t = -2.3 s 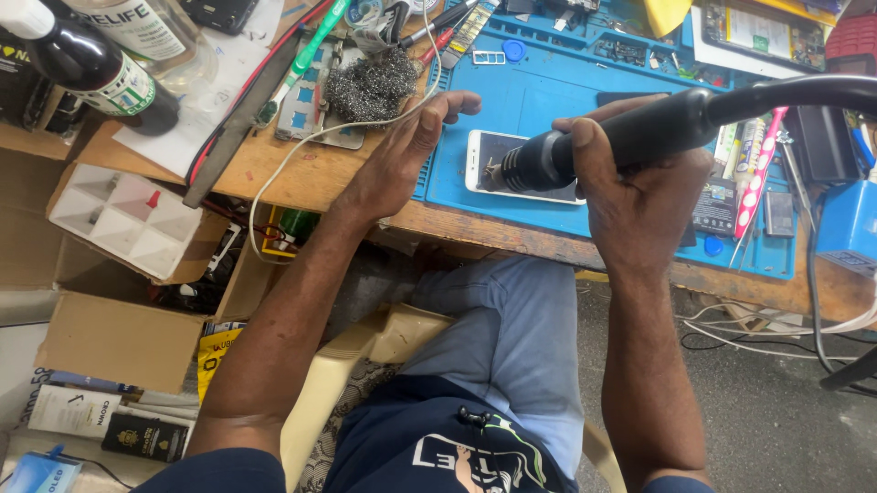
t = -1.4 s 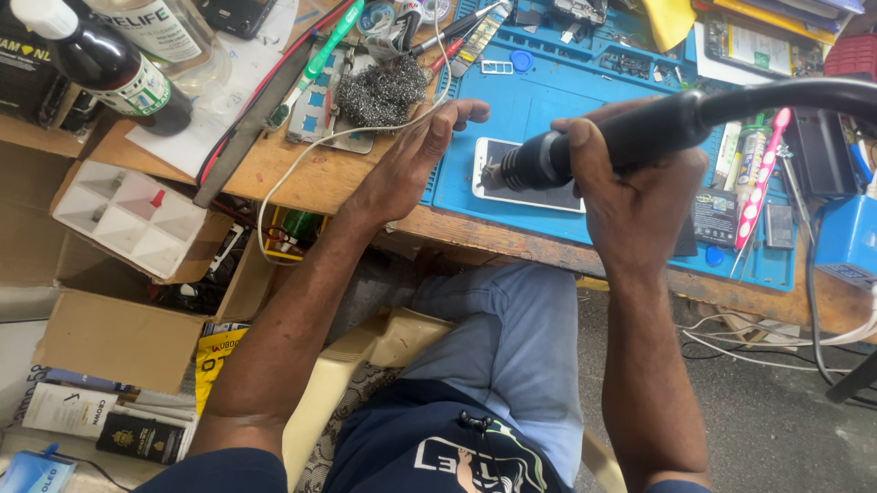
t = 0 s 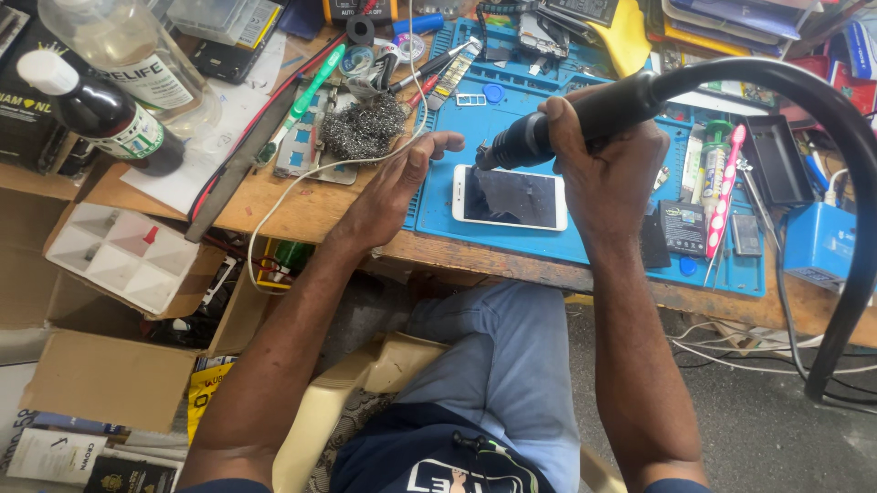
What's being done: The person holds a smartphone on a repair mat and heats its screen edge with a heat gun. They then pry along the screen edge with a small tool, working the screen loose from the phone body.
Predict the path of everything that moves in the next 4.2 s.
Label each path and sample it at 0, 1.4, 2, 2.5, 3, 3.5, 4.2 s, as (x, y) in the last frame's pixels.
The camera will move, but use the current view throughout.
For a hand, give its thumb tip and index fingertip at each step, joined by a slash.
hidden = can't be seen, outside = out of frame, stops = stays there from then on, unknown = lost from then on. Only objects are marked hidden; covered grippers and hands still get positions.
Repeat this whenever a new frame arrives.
black heat gun: (575, 120) (670, 141) (692, 166) (689, 156) (697, 176) (664, 195) (582, 177)
right hand: (551, 102)/(558, 107) (659, 123)/(657, 128) (680, 146)/(679, 154) (680, 133)/(681, 139) (685, 158)/(685, 159) (646, 174)/(649, 181) (557, 156)/(567, 161)

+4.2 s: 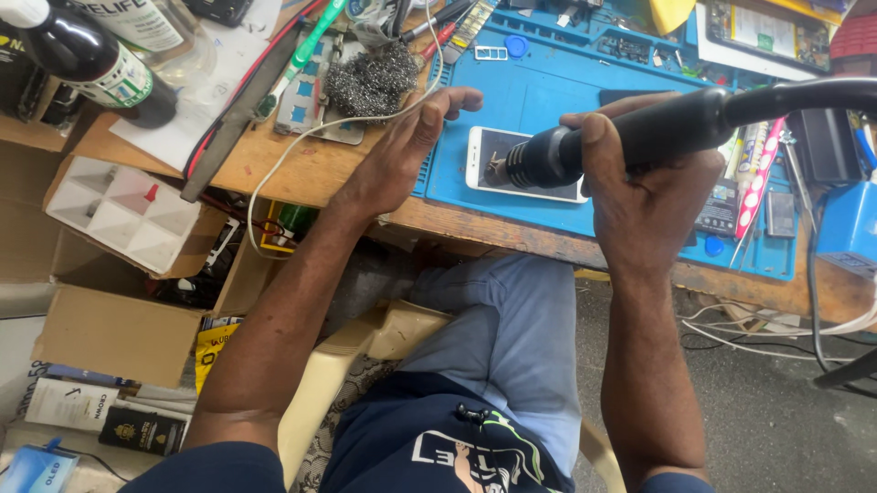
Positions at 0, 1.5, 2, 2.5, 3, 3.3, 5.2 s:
black heat gun: (617, 140) (616, 80) (687, 98) (728, 112) (744, 140) outside hidden
left hand: (427, 109)/(475, 98) (431, 106)/(476, 100) (432, 110)/(475, 103) (432, 113)/(475, 107) (430, 114)/(474, 107) (435, 109)/(468, 98) (490, 202)/(505, 103)
right hand: (590, 114)/(599, 121) (596, 54)/(601, 59) (679, 72)/(678, 75) (723, 89)/(720, 94) (730, 110)/(721, 119) outside outside

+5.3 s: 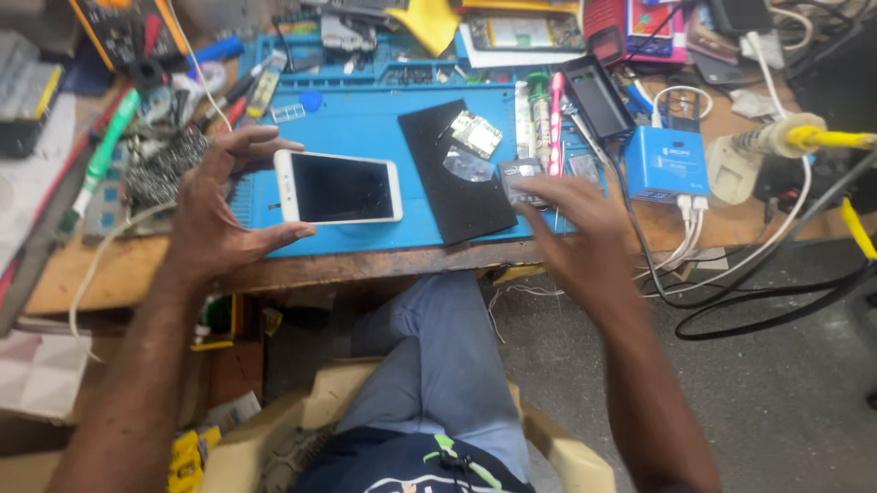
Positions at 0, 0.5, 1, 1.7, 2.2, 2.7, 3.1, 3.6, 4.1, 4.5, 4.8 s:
white smartphone: (338, 188) (328, 160) (333, 157) (330, 160) (328, 159) (330, 161) (335, 161) (339, 160) (339, 169) stops
thin dark pry card: (467, 166) (464, 167) (391, 150) (385, 161) (382, 159) (383, 157) (383, 148) (377, 123) (383, 135) (389, 154) (402, 181)
left hand: (312, 229)/(272, 132) (226, 80)/(318, 90) (216, 73)/(326, 96) (217, 78)/(326, 97) (219, 81)/(327, 100) (226, 82)/(332, 100) (235, 76)/(337, 101) (239, 71)/(341, 101) (237, 80)/(344, 111) stops
right hand: (540, 196)/(545, 168) (465, 177)/(471, 154) (390, 159)/(394, 168) (380, 165)/(389, 166) (375, 163)/(383, 167) (375, 160)/(380, 169) (374, 149)/(377, 153) (369, 129)/(374, 132) (373, 142)/(383, 147) (381, 161)/(391, 163) (394, 190)/(412, 190)

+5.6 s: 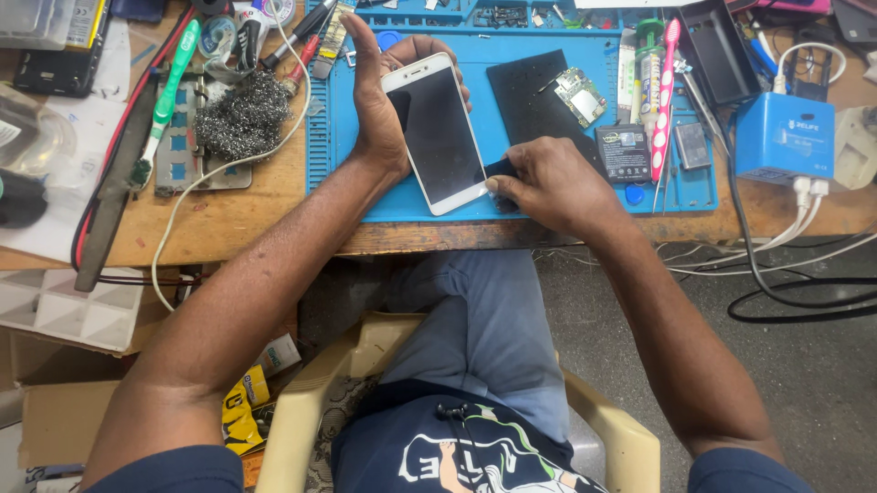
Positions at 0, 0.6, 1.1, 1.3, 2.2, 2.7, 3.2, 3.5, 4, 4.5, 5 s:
white smartphone: (436, 134) (427, 123) (413, 136) stops
thin dark pry card: (502, 174) (499, 101) (492, 100) (495, 101) (501, 115) (499, 123) (500, 132) (500, 136) (495, 147) stops
left hand: (337, 28)/(441, 65) (421, 88)/(411, 63) (446, 183)/(444, 99) stops
right hand: (493, 185)/(521, 189) (500, 108)/(506, 101) (490, 114)/(502, 101) (490, 116)/(519, 117) (484, 127)/(486, 138) (482, 136)/(488, 148) (482, 143)/(491, 156) (482, 149)/(501, 165) (476, 160)/(490, 166) (476, 169)/(503, 176) (482, 152)/(507, 181)

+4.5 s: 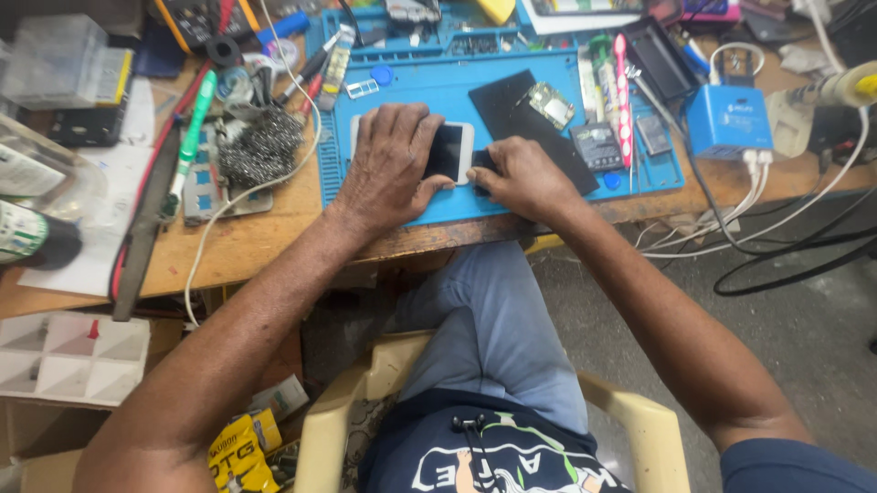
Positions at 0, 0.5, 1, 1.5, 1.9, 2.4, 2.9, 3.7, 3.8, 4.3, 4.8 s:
white smartphone: (412, 149) (415, 148) (412, 149) (410, 146) (412, 147) (421, 145) (421, 148) (424, 153) (423, 156) (419, 164) (421, 168)
thin dark pry card: (484, 163) (487, 156) (485, 150) (483, 142) (484, 129) (491, 111) (490, 122) (495, 137) (494, 144) (487, 166) (486, 179)
left hand: (448, 185)/(436, 115) (451, 189)/(441, 116) (450, 187)/(440, 115) (449, 183)/(435, 109) (449, 181)/(437, 110) (449, 185)/(450, 116) (440, 183)/(447, 123) (432, 188)/(446, 135) (431, 192)/(445, 140) (445, 210)/(455, 168) (454, 211)/(457, 173)
right hand: (472, 174)/(496, 179) (476, 158)/(501, 181) (476, 150)/(490, 174) (475, 142)/(484, 167) (478, 126)/(482, 151) (481, 121)/(482, 122) (482, 128)/(482, 117) (496, 148)/(492, 134) (496, 151)/(493, 138) (500, 169)/(490, 156) (501, 176)/(490, 167)

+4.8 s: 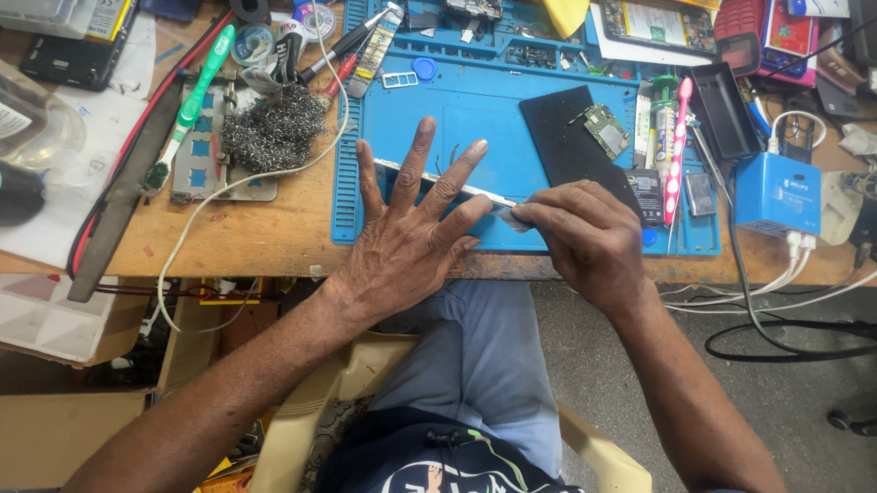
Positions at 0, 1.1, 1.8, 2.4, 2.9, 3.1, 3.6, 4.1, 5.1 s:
white smartphone: (444, 188) (446, 182) (447, 187) (446, 184) (436, 183) (434, 179) stops
thin dark pry card: (515, 218) (506, 209) (496, 220) (490, 214) (480, 203) (471, 193) (450, 174) (458, 161) (424, 158)
left hand: (470, 240)/(484, 204) (490, 239)/(483, 191) (464, 235)/(482, 196) (448, 236)/(483, 195) (431, 231)/(458, 172) (430, 228)/(456, 168) (418, 209)/(438, 146) (390, 142)/(403, 142) (391, 141)/(405, 139)
right hand: (533, 216)/(523, 206) (524, 216)/(520, 200) (508, 228)/(506, 211) (504, 219)/(502, 203) (507, 204)/(491, 193) (498, 195)/(486, 184) (466, 173)/(463, 164) (473, 165)/(464, 155) (427, 160)/(422, 152)

